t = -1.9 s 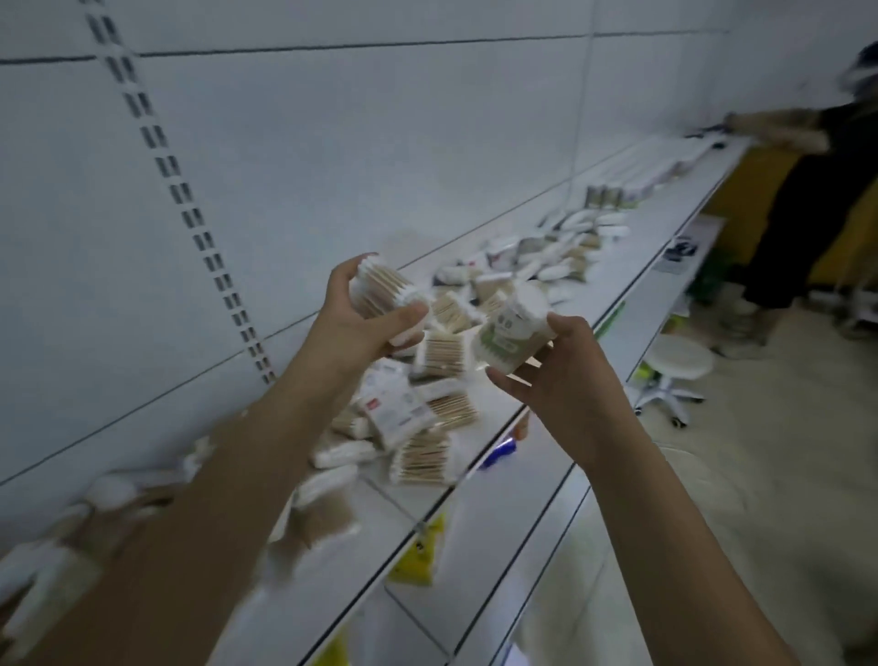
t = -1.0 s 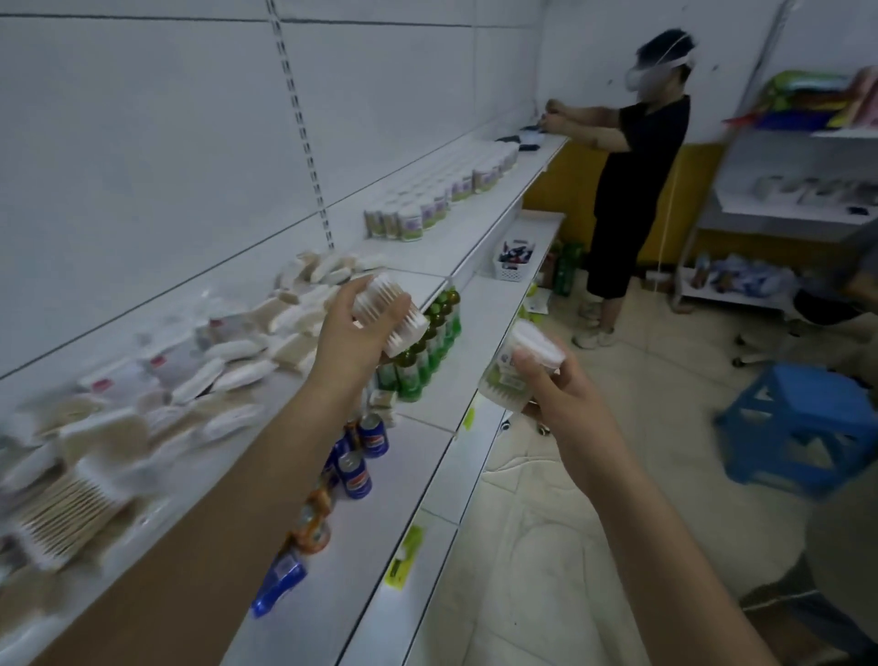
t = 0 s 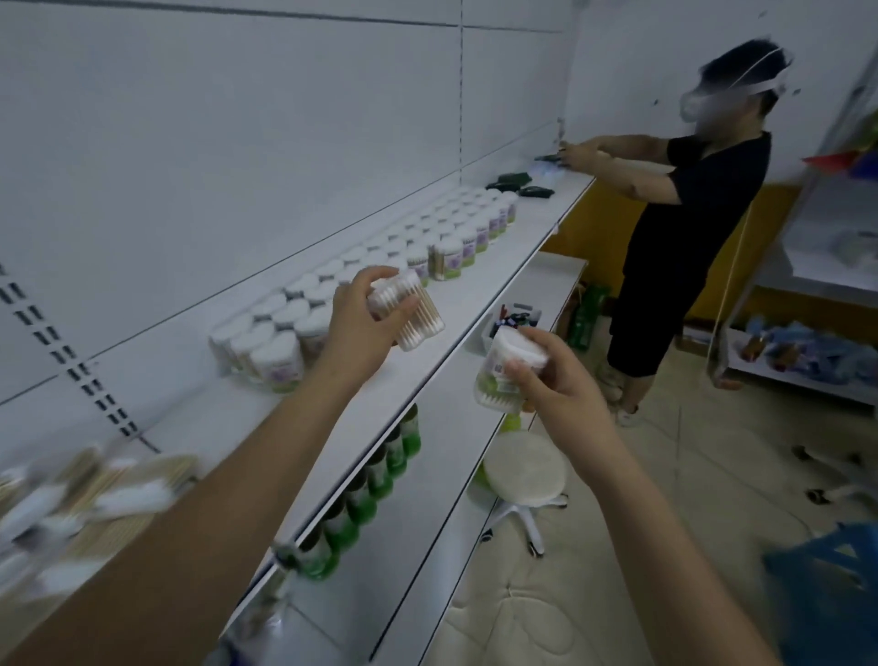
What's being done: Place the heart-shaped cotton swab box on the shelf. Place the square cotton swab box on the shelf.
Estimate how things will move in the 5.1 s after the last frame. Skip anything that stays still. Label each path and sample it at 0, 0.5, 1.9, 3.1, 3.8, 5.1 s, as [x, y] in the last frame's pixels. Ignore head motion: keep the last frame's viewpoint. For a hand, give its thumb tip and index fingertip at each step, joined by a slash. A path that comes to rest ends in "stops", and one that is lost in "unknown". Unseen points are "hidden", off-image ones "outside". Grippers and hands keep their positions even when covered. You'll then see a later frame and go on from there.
heart-shaped cotton swab box: [407, 308] [452, 252] [426, 280] [420, 275] [420, 275] hidden
heart-shaped cotton swab box: [509, 368] [493, 276] [447, 268] [436, 265] [436, 265] hidden
left hand: [413, 295]/[400, 273] [462, 258]/[445, 230] [437, 290]/[414, 277] [438, 295]/[399, 264] [372, 350]/[331, 337] outside
right hand: [509, 358]/[516, 329] [488, 278]/[493, 253] [453, 273]/[439, 257] [446, 236]/[432, 220] [330, 213]/[297, 191] unknown

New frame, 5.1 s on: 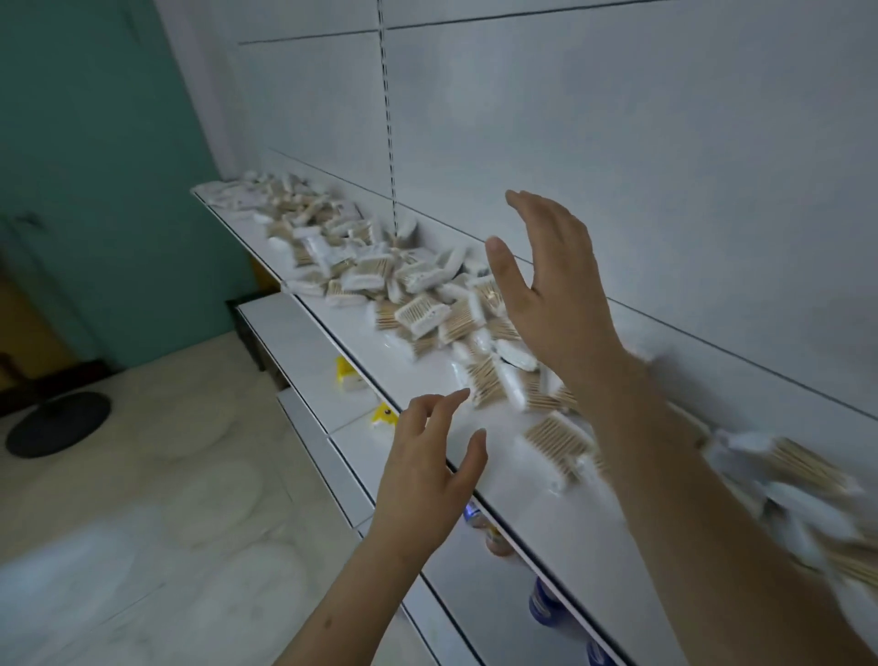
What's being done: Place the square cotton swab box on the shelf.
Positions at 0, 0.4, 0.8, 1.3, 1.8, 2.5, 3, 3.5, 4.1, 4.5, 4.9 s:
square cotton swab pack: hidden hidden hidden [778, 454] [792, 484] outside outside outside outside outside outside
left hand: [479, 432]/[469, 388] [478, 410]/[476, 373] [584, 447]/[600, 412] [704, 577]/[730, 528] [749, 497]/[795, 437] outside outside outside outside outside outside/[870, 551]
right hand: [498, 238]/[512, 199] [527, 278]/[551, 252] [689, 391]/[737, 366] [773, 505]/[830, 443] [802, 502]/[806, 477] outside outside outside outside outside outside

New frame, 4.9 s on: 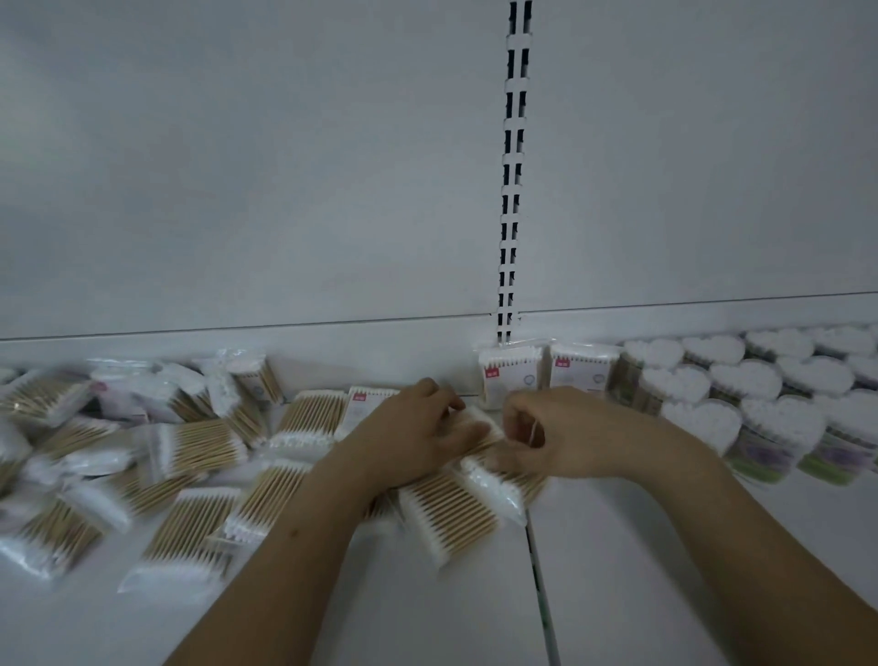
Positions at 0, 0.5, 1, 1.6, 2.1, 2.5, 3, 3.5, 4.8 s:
square cotton swab pack: [476, 430] [457, 406] [446, 388] [475, 367] [514, 385] stops
square cotton swab pack: [505, 481] [505, 483] [517, 419] [568, 368] [583, 381] stops
square cotton swab pack: [383, 508] [383, 508] [383, 508] [383, 508] [383, 508] [383, 508] [383, 508] [383, 508] [388, 380]
square cotton swab pack: [447, 514] [447, 514] [447, 514] [447, 514] [447, 514] [447, 514] [447, 514] [451, 517] [528, 455]
left hand: [485, 427]/[466, 407] [463, 397]/[464, 393] [470, 385]/[440, 390] [458, 381]/[462, 349] [498, 373]/[499, 347] [504, 386]/[494, 340] [479, 396]/[466, 340] [389, 447]/[385, 413] [383, 349]/[384, 352]
right hand: [483, 462]/[512, 441] [470, 495]/[492, 431] [514, 420]/[501, 387] [568, 362]/[558, 337] [582, 365]/[568, 339] [586, 375]/[575, 336] [573, 331]/[567, 308] [432, 567]/[405, 473] [511, 449]/[554, 476]

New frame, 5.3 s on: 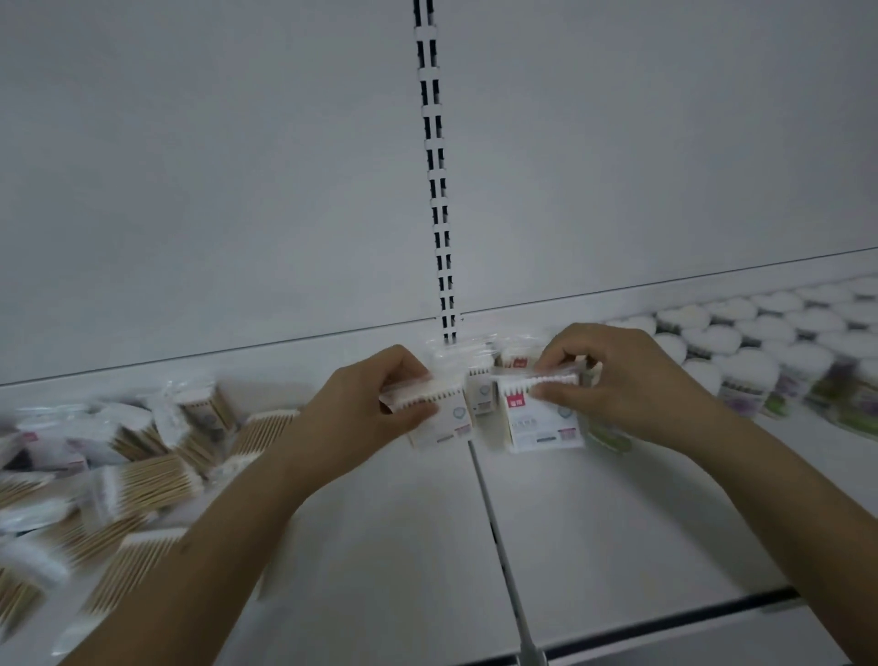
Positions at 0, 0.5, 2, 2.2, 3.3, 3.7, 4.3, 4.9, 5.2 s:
square cotton swab pack: [434, 409] [472, 411] [455, 404] [455, 404] hidden hidden hidden hidden hidden
square cotton swab pack: [540, 411] [540, 380] [479, 393] [479, 393] hidden hidden hidden hidden hidden
square cotton swab pack: [235, 529] [235, 529] [208, 560] [178, 550] [462, 416] [472, 408] stops
square cotton swab pack: [325, 428] [325, 428] [342, 438] [325, 440] [549, 392] [544, 397] [532, 403] stops
left hand: [433, 404]/[424, 386] [463, 399]/[456, 386] [231, 567]/[231, 517] [165, 554]/[186, 510] [450, 414]/[461, 386] [458, 405]/[453, 377] [388, 440]/[364, 385] [112, 613]/[141, 536] [125, 642]/[159, 522]
right hand: [533, 392]/[540, 376] [537, 359]/[544, 353] [334, 476]/[335, 417] [305, 491]/[326, 414] [573, 393]/[561, 361] [557, 395]/[557, 372] [471, 323]/[472, 293] [167, 436]/[189, 392] [230, 484]/[253, 415]

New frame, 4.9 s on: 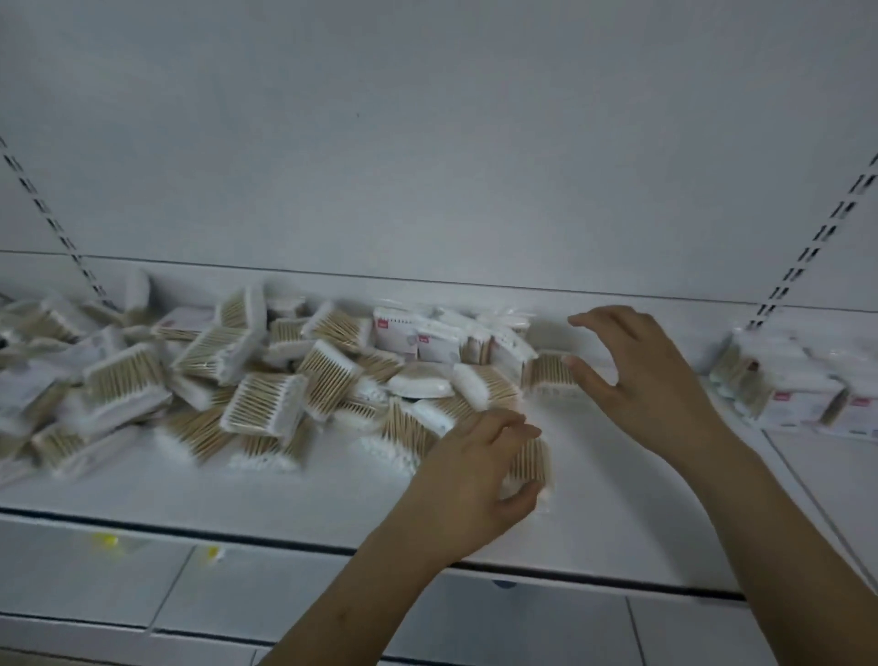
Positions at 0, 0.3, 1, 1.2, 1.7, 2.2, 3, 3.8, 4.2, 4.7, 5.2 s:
square cotton swab pack: [528, 468] [522, 459] [508, 437] [576, 424] [805, 425] [824, 411] hidden [795, 412] stops
square cotton swab pack: [554, 371] [550, 376] [573, 387] [638, 394] outside outside hidden hidden [817, 425] [817, 425] hidden
square cotton swab pack: [405, 434] [405, 434] [405, 434] [405, 434] hidden hidden hidden [400, 437] [401, 425] [391, 398] [661, 477]
square cotton swab pack: [446, 415] [446, 415] [446, 415] [446, 415] [446, 415] [446, 415] hidden [453, 419] [457, 408] [513, 384] outside
left hand: [538, 479]/[535, 428] [532, 503]/[535, 421] [497, 439]/[498, 430] [572, 425]/[581, 408] [793, 424]/[796, 395] [800, 413]/[812, 379] [457, 418]/[457, 385] [369, 461]/[399, 410] [381, 439]/[392, 407] [386, 404]/[377, 378] [650, 477]/[665, 458]
right hand: [569, 355]/[573, 322] [545, 404]/[558, 351] [590, 374]/[588, 376] [645, 395]/[648, 379] outside outside [522, 302]/[515, 257] [437, 445]/[455, 393] [452, 425]/[454, 387] [512, 403]/[519, 378] outside

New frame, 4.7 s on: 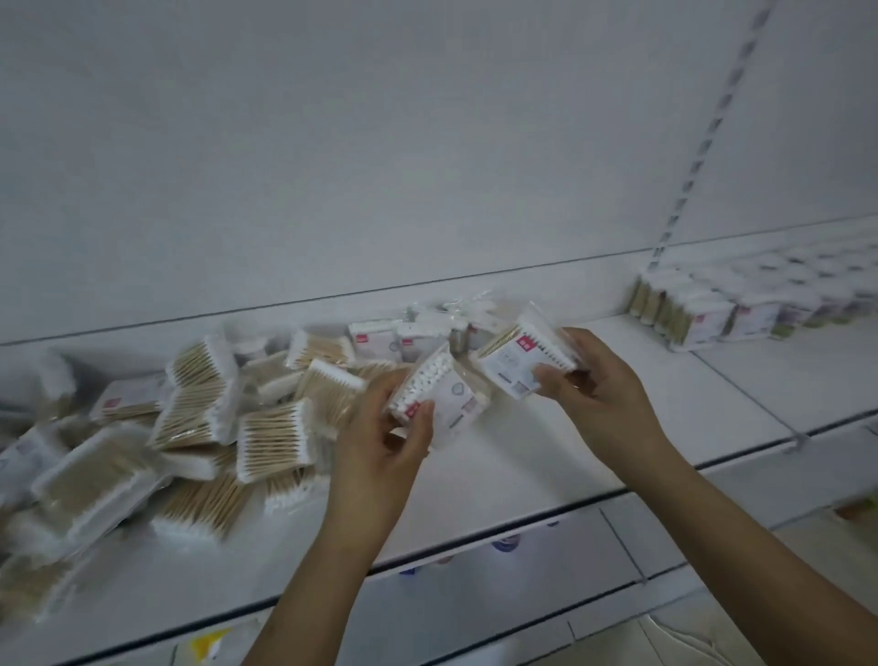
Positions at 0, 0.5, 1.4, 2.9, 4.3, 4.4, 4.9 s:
square cotton swab pack: [438, 394] [666, 388] [747, 329] hidden hidden hidden hidden
square cotton swab pack: [524, 353] [788, 354] [772, 323] hidden hidden hidden hidden
square cotton swab pack: [474, 371] [474, 371] [474, 371] [474, 371] [572, 306] [579, 297] [584, 298]
square cotton swab pack: hidden [485, 338] [485, 338] [485, 338] [620, 277] [627, 277] [621, 291]
left hand: [430, 402]/[430, 376] [654, 390]/[661, 372] [737, 336]/[735, 313] [584, 398]/[548, 376] [570, 302]/[573, 280] [579, 290]/[578, 274] [578, 295]/[577, 288]
right hand: [534, 368]/[536, 344] [814, 369]/[821, 336] [807, 313]/[799, 296] [598, 278]/[574, 252] [630, 264]/[622, 253] [637, 263]/[627, 252] [628, 270]/[616, 267]

